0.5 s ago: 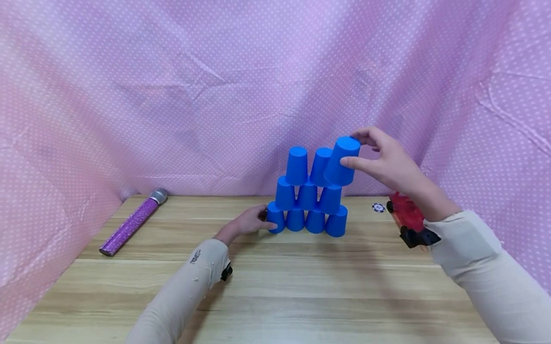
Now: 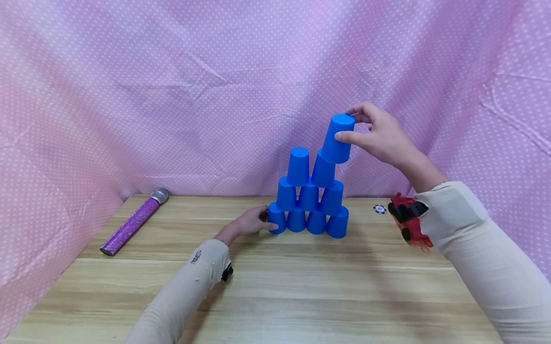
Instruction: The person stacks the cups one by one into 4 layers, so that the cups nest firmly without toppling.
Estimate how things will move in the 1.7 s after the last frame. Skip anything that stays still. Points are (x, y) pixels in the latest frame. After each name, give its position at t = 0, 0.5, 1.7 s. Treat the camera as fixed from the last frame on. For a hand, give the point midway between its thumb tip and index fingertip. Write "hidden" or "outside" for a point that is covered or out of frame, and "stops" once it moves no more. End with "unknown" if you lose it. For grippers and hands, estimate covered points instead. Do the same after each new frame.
blue plastic cup: (338, 139) (323, 132) (313, 135)
right hand: (340, 122) (324, 115) (313, 119)

